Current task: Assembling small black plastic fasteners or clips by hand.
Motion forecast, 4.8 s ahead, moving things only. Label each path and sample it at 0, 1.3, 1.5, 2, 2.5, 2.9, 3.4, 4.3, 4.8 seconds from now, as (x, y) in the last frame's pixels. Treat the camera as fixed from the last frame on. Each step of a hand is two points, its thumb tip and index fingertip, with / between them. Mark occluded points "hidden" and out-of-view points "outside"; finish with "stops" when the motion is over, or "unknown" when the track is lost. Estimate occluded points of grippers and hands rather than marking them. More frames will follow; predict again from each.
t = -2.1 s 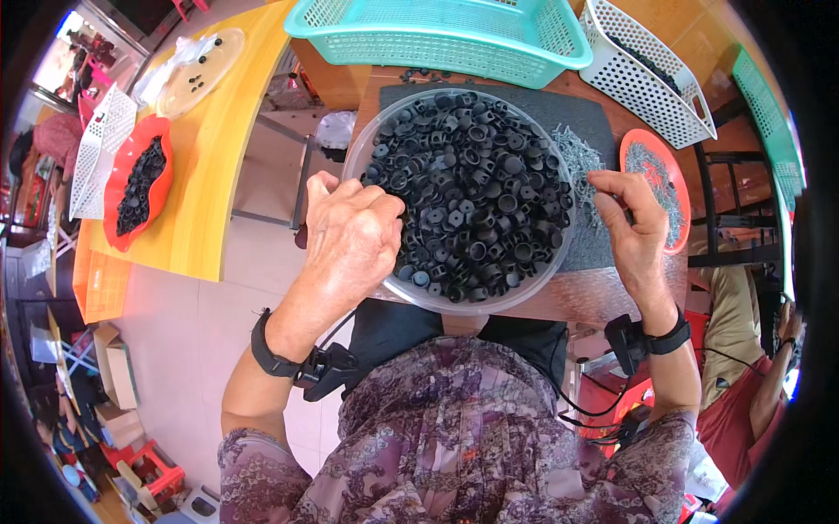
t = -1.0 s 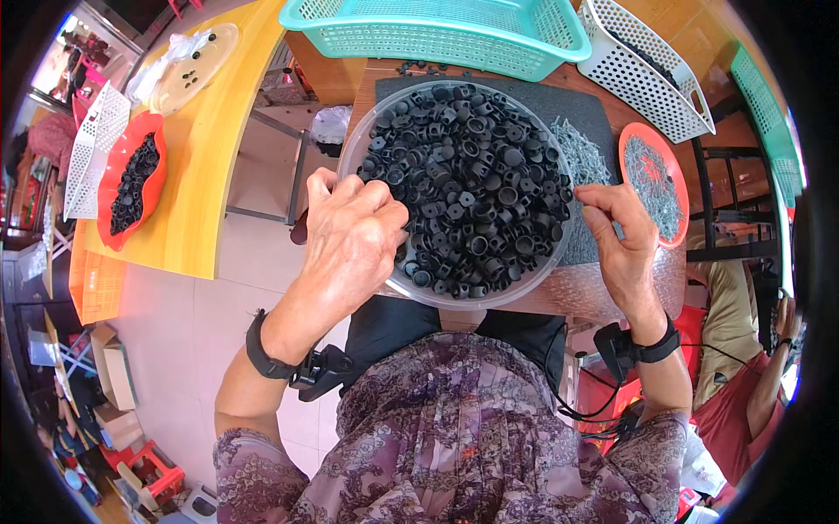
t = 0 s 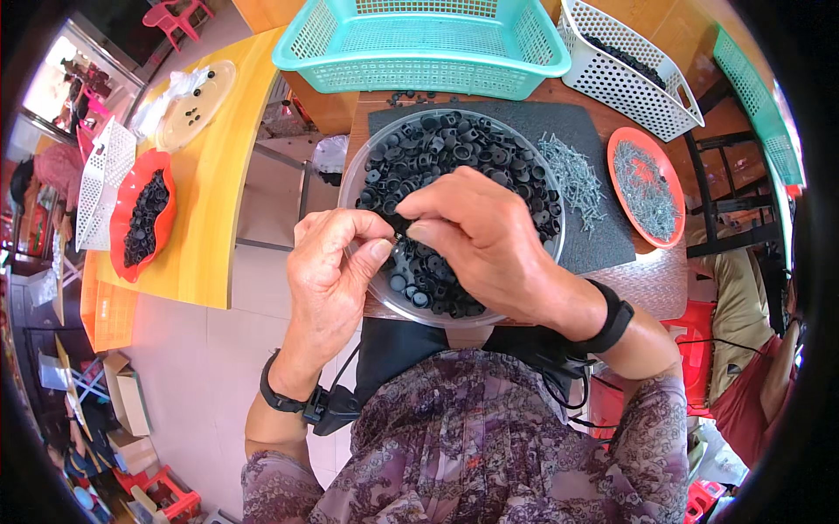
small metal spring: (401, 233) (426, 212) (425, 220) (420, 224) (422, 224) (418, 226) (419, 231) (519, 210) (515, 207)
bent metal spring: (395, 241) (420, 217) (414, 222) (414, 228) (415, 226) (411, 231) (413, 238) hidden hidden
left hand: (390, 243)/(379, 237) (426, 240)/(425, 197) (421, 233)/(411, 212) (411, 230)/(415, 246) (402, 219)/(423, 245) (404, 232)/(420, 239) (417, 249)/(417, 242) (345, 132)/(342, 136) (381, 92)/(380, 108)
right hand: (429, 226)/(419, 213) (443, 210)/(445, 193) (442, 204)/(440, 194) (439, 222)/(442, 200) (444, 231)/(450, 209) (440, 230)/(445, 210) (436, 226)/(436, 208) (541, 209)/(545, 189) (534, 202)/(539, 188)

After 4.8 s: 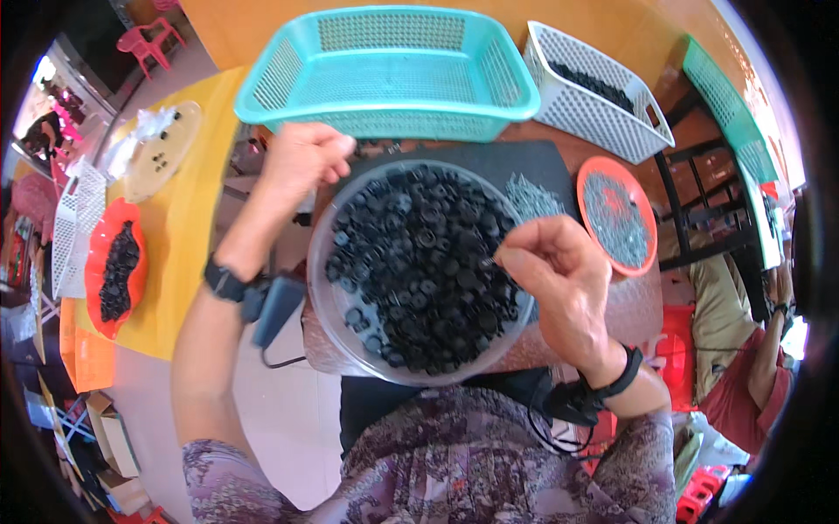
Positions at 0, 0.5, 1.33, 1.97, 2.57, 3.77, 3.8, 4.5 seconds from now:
small metal spring: (489, 262) (432, 275) (472, 294) (469, 307) (488, 313) (435, 340) (434, 340) (428, 347)
left hand: (352, 142)/(351, 158) (423, 292)/(410, 281) (348, 309)/(361, 303) (359, 327)/(365, 309) (400, 332)/(398, 319) (423, 351)/(421, 328) (422, 351)/(421, 329) (423, 362)/(408, 335)
right hand: (508, 256)/(513, 241) (450, 266)/(446, 246) (489, 293)/(487, 281) (486, 306)/(485, 299) (505, 311)/(504, 300) (455, 341)/(456, 330) (455, 340)/(458, 330) (446, 346)/(454, 344)

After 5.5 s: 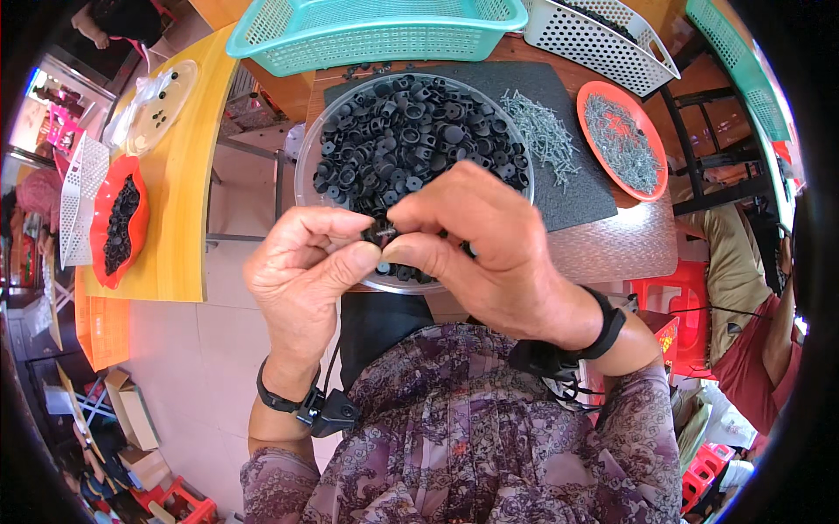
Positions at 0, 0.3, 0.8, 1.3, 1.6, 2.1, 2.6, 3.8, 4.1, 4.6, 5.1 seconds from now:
small metal spring: (385, 232) (341, 223) (331, 233) (323, 241) (323, 247) (339, 244) (360, 240) (406, 237) (397, 243) (393, 239) (401, 238)
small black plastic plunger: (372, 234) (330, 227) (320, 238) (312, 247) (312, 254) (328, 250) (347, 246) (393, 239) (386, 241) (380, 241) (389, 240)
black plastic ring housing: hidden hidden hidden hidden hidden hidden hidden (417, 233) (410, 235) (402, 243) (417, 230)
left hand: (373, 250)/(354, 222) (333, 235)/(316, 217) (317, 245)/(300, 237) (306, 250)/(293, 243) (307, 261)/(300, 249) (313, 248)/(302, 234) (348, 257)/(332, 236) (390, 257)/(371, 228) (384, 252)/(362, 229) stops
right hand: (406, 238)/(408, 222) (520, 147)/(490, 149) (478, 109)/(460, 102) (363, 146)/(357, 126) (304, 178)/(299, 144) (338, 264)/(325, 227) (444, 248)/(448, 226) (421, 256)/(426, 222) (418, 256)/(423, 221) (411, 260)/(409, 232) (431, 250)/(423, 211)

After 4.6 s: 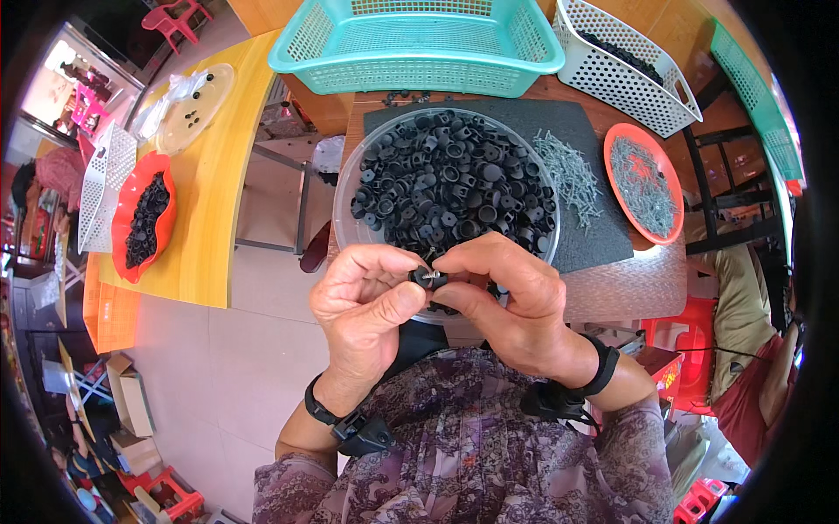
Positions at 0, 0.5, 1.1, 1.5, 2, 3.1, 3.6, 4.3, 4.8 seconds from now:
small metal spring: (431, 275) (439, 274) (450, 277) hidden hidden hidden hidden hidden hidden
small black plastic plunger: (419, 276) (427, 276) (437, 280) (438, 278) (436, 277) (430, 271) (438, 265) (443, 265) (446, 267)
black plastic ring housing: (439, 279) (454, 269) (457, 274) (454, 273) (451, 268) (445, 263) (449, 262) (452, 265) (454, 268)
left hand: (418, 289)/(400, 259) (422, 291)/(401, 262) (441, 297)/(426, 267) (444, 295)/(425, 266) (450, 294)/(430, 270) (441, 282)/(423, 260) (453, 283)/(434, 248) (451, 288)/(442, 244) (456, 284)/(443, 256)
right hand: (445, 295)/(448, 271) (464, 287)/(462, 252) (465, 293)/(464, 252) (462, 294)/(461, 254) (463, 276)/(458, 246) (458, 267)/(451, 240) (461, 262)/(454, 241) (465, 266)/(458, 251) (464, 269)/(460, 253)

